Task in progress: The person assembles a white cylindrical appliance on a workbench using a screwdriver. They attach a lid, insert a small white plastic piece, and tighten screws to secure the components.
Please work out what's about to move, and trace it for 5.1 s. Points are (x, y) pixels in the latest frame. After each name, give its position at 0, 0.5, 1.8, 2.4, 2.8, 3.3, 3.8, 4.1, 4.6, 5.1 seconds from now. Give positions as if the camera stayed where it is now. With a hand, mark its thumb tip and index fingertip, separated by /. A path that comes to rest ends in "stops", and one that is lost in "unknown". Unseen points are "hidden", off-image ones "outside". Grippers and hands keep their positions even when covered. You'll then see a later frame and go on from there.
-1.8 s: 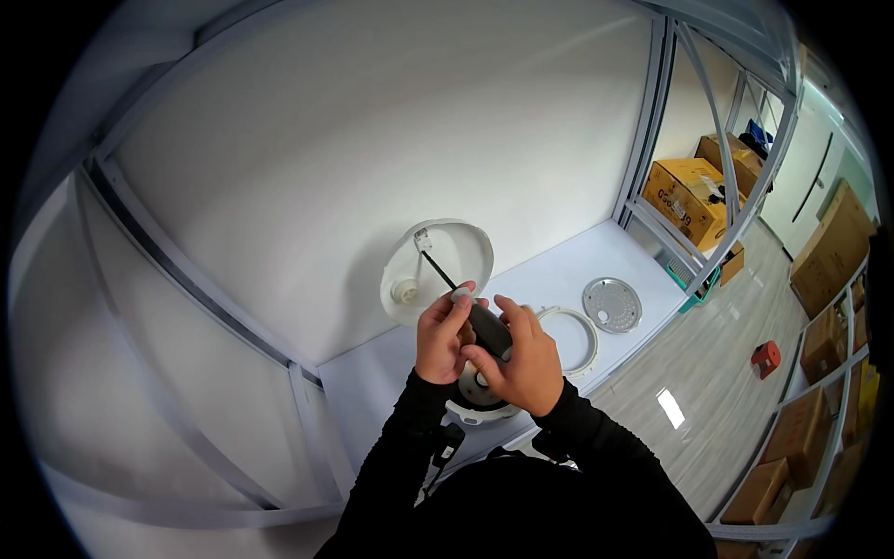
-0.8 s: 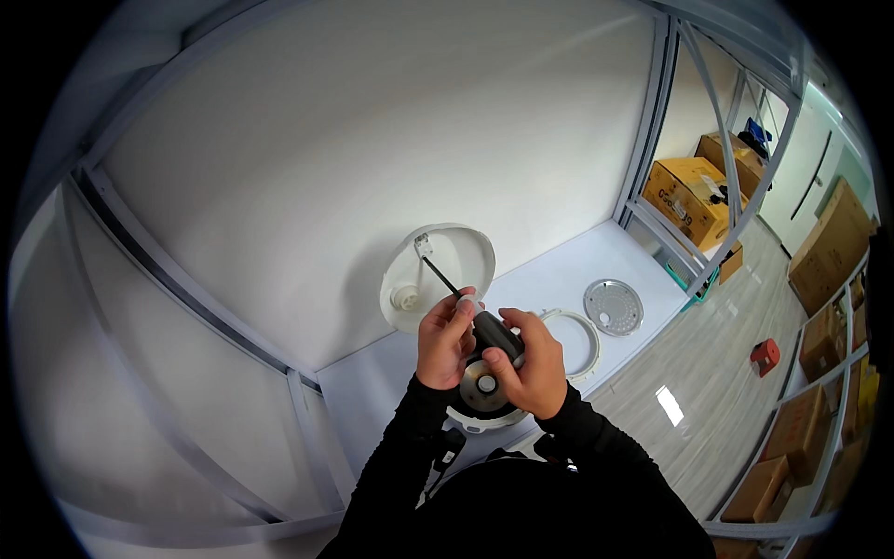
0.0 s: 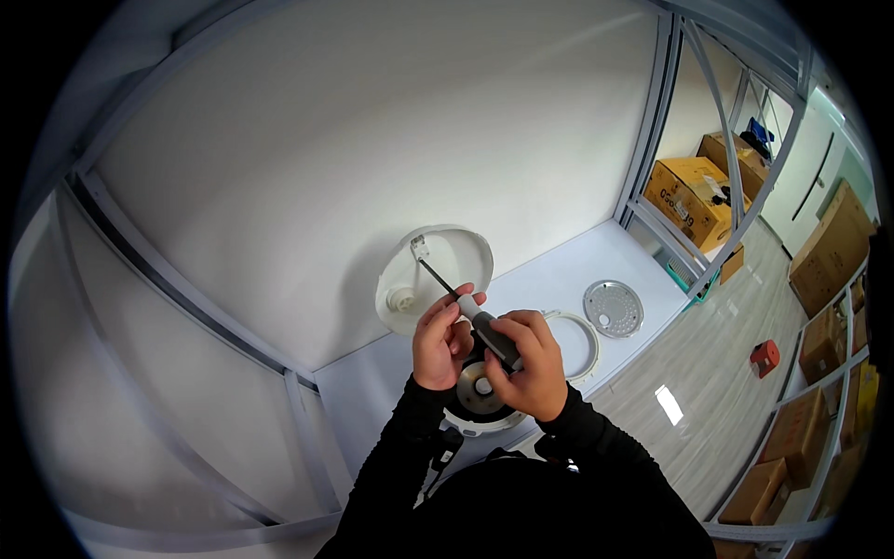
gray-handled screwdriver: (469, 307) (472, 305) (479, 311) (527, 342) (612, 325) (655, 299) (655, 298) (650, 297) (637, 302) (616, 280)
left hand: (454, 300)/(467, 286) (453, 297)/(470, 287) (459, 302)/(470, 301) (433, 306)/(445, 307) (517, 319)/(521, 321) (561, 347)/(562, 357) (551, 355)/(551, 352) (547, 354)/(553, 348) (550, 352)/(551, 346) (572, 337)/(573, 328)
right hand: (489, 353)/(497, 322) (491, 352)/(500, 321) (510, 353)/(503, 339) (556, 372)/(562, 354) (637, 347)/(644, 328) (674, 315)/(676, 300) (672, 312)/(674, 297) (668, 311)/(669, 296) (656, 312)/(656, 299) (638, 299)/(630, 288)

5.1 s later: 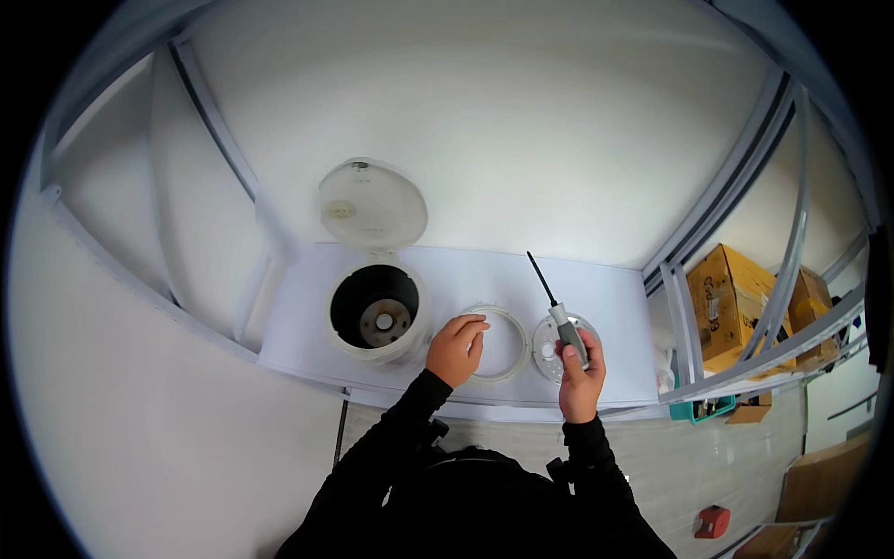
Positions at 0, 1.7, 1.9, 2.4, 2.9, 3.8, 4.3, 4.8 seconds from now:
gray-handled screwdriver: (559, 314) (371, 252) (345, 262) (338, 266) (317, 300) (346, 326) (328, 292) (325, 283)
white rice cooker body: (379, 310) (379, 310) (373, 315) (376, 316) (389, 293) (377, 300) stops
white hinged cooker lid: (373, 204) (379, 209) (377, 217) (381, 215) (337, 214) (288, 267) stops
left hand: (480, 335)/(485, 327) (359, 228)/(359, 203) (361, 234)/(364, 210) (359, 228)/(371, 212) (325, 233)/(328, 224) (312, 317)/(283, 281) (286, 294)/(299, 280) (291, 294)/(301, 289)
right hand: (567, 347)/(571, 333) (360, 266)/(368, 252) (348, 275)/(348, 250) (350, 274)/(345, 249) (327, 300)/(319, 280) (328, 339)/(330, 321) (309, 308)/(317, 295) (300, 301)/(309, 286)

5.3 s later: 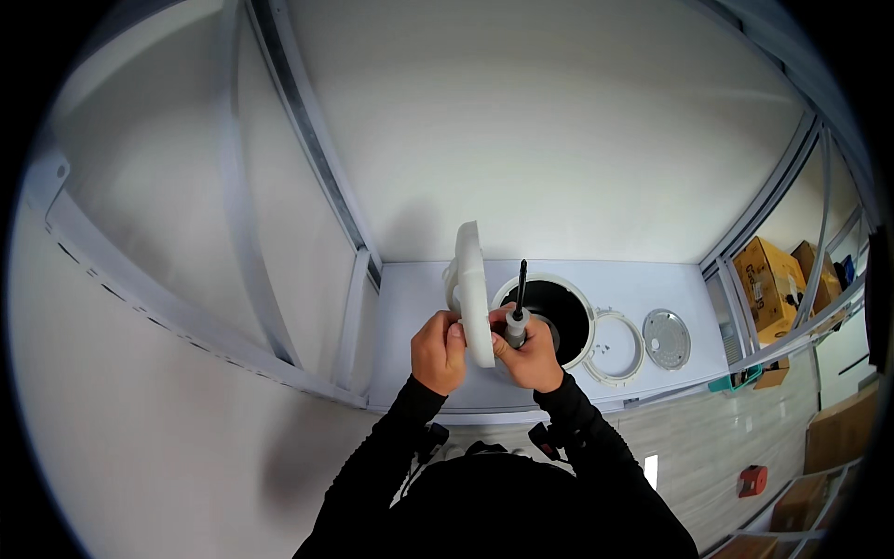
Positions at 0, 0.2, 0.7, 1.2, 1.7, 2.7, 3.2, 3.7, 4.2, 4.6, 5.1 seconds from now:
gray-handled screwdriver: (518, 317) (518, 317) (519, 316) (523, 318) (566, 317) (707, 362) (697, 346) (675, 323) (655, 325) (691, 331) (730, 334)
white steam valve cap: hidden hidden hidden (451, 327) (442, 345) (650, 367) (655, 375) (637, 354) (618, 339) (648, 335) (700, 346)
white steam valve cup: hidden hidden hidden hidden (510, 323) (672, 365) (673, 365) (657, 343) (640, 336) (676, 339) hidden
left hand: (458, 322)/(459, 320) (458, 322)/(458, 320) (457, 323)/(458, 321) (437, 317)/(447, 313) (425, 348)/(435, 318) (657, 360)/(659, 349) (672, 372)/(671, 351) (650, 352)/(655, 330) (633, 340)/(639, 320) (663, 337)/(662, 327) (704, 349)/(707, 335)
right hand: (483, 339)/(486, 320) (486, 338)/(488, 321) (488, 337)/(491, 321) (494, 334)/(495, 317) (523, 330)/(522, 311) (673, 383)/(679, 357) (669, 377)/(676, 353) (660, 353)/(663, 334) (642, 348)/(645, 332) (676, 353)/(677, 337) (723, 350)/(730, 338)

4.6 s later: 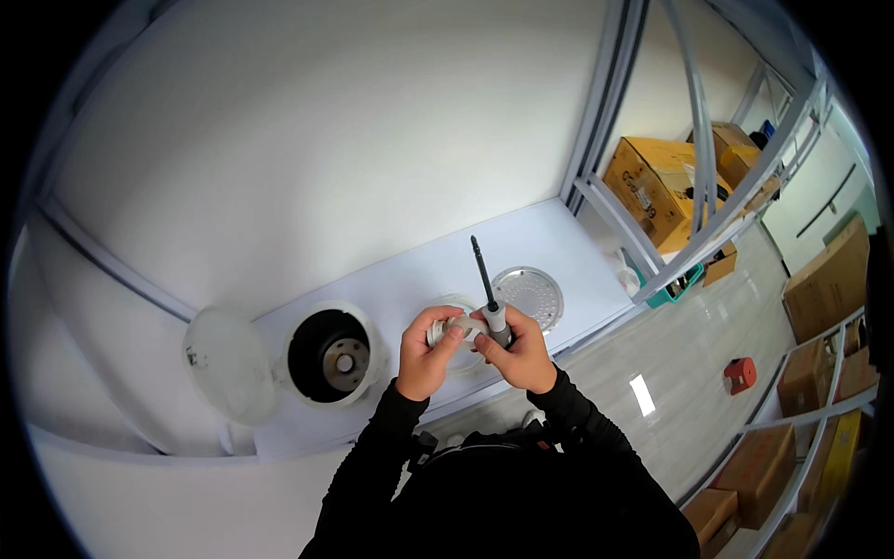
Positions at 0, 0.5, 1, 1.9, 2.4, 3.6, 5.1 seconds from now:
gray-handled screwdriver: (493, 309) (600, 270) (585, 292) (574, 281) (574, 274) (569, 262) (328, 349)
white hinged cooker lid: (230, 365) (230, 365) (230, 365) (230, 365) (230, 365) (230, 365) (271, 349)
white steam valve cap: (437, 333) (560, 300) hidden hidden (565, 311) hidden (564, 317)
white steam valve cup: (467, 328) hidden hidden hidden (573, 297) stops
left hand: (457, 329)/(459, 315) (572, 300)/(570, 282) (575, 314)/(582, 302) (569, 319)/(575, 306) (585, 329)/(581, 304) (543, 309)/(546, 299) (310, 401)/(281, 377)
right hand: (476, 343)/(473, 323) (596, 293)/(602, 275) (594, 308)/(595, 297) (579, 297)/(579, 285) (579, 291)/(580, 282) (566, 279)/(568, 272) (313, 374)/(314, 355)

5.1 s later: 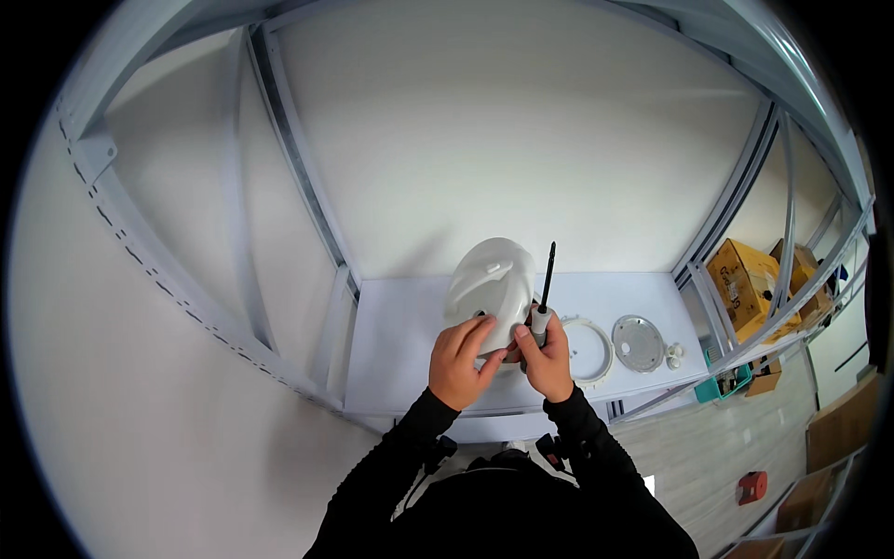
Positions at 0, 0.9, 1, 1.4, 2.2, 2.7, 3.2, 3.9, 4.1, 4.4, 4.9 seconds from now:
white hinged cooker lid: (490, 292) (496, 296) (495, 296) (496, 292) (492, 292) (487, 294) (490, 298) (491, 299) (495, 299) (493, 300) (500, 314)
curved white plastic handle: (475, 284) (483, 286) (482, 286) (481, 283) (425, 268) (417, 325) (430, 329) (431, 331) (424, 330) hidden hidden
left hand: (498, 352)/(490, 319) (473, 303)/(465, 288) (473, 303)/(464, 290) (478, 297)/(468, 276) (415, 293)/(405, 274) (418, 348)/(405, 328) (429, 354)/(422, 333) (435, 349)/(426, 338) (431, 344)/(420, 334) (437, 352)/(431, 347) (441, 357)/(436, 352)
right hand: (519, 327)/(521, 313) (511, 325)/(539, 271) (510, 325)/(537, 272) (509, 329)/(539, 271) (510, 327)/(539, 271) (509, 324)/(534, 272) (519, 321)/(542, 276) (524, 322)/(546, 279) (525, 323)/(547, 280) (525, 324)/(547, 281) (540, 339)/(560, 308)

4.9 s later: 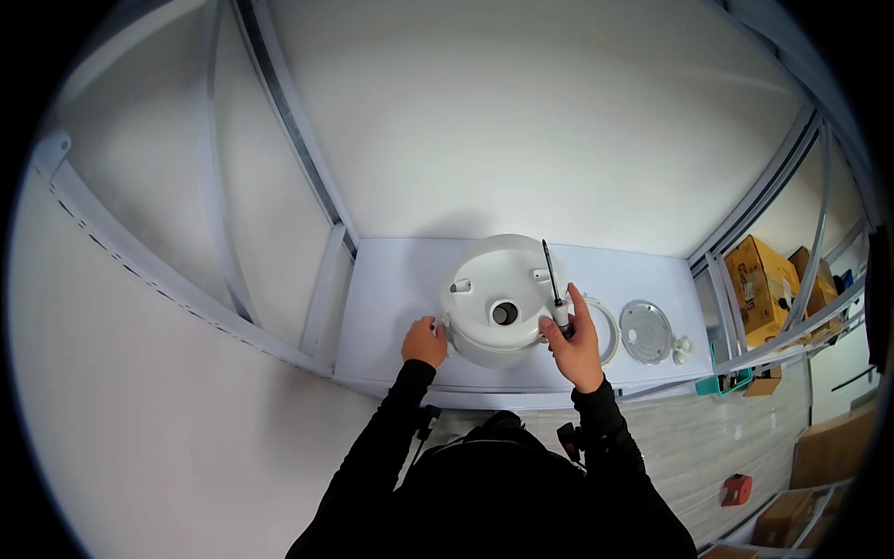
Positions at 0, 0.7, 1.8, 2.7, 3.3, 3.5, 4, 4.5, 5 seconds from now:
gray-handled screwdriver: (559, 305) (555, 309) (544, 304) (573, 329) (558, 415) (553, 420) (536, 409) (535, 405) (542, 404)
white rice cooker body: (497, 333) (495, 328) (495, 317) (505, 314) stops
white hinged cooker lid: (501, 291) (498, 296) (499, 296) (516, 298) (525, 302) stops
left hand: (438, 326)/(433, 320) (450, 318)/(438, 276) (460, 347)/(449, 330) (500, 358)/(496, 353) (548, 407)/(543, 382) (548, 423)/(544, 397) (536, 405)/(534, 396) (537, 406)/(535, 397) (540, 399)/(536, 401)
right hand: (543, 321)/(568, 288) (540, 328)/(561, 299) (537, 322)/(553, 297) (562, 348)/(570, 330) (557, 452)/(574, 412) (557, 454)/(562, 420) (538, 441)/(551, 408) (537, 437)/(544, 409) (545, 442)/(553, 413)

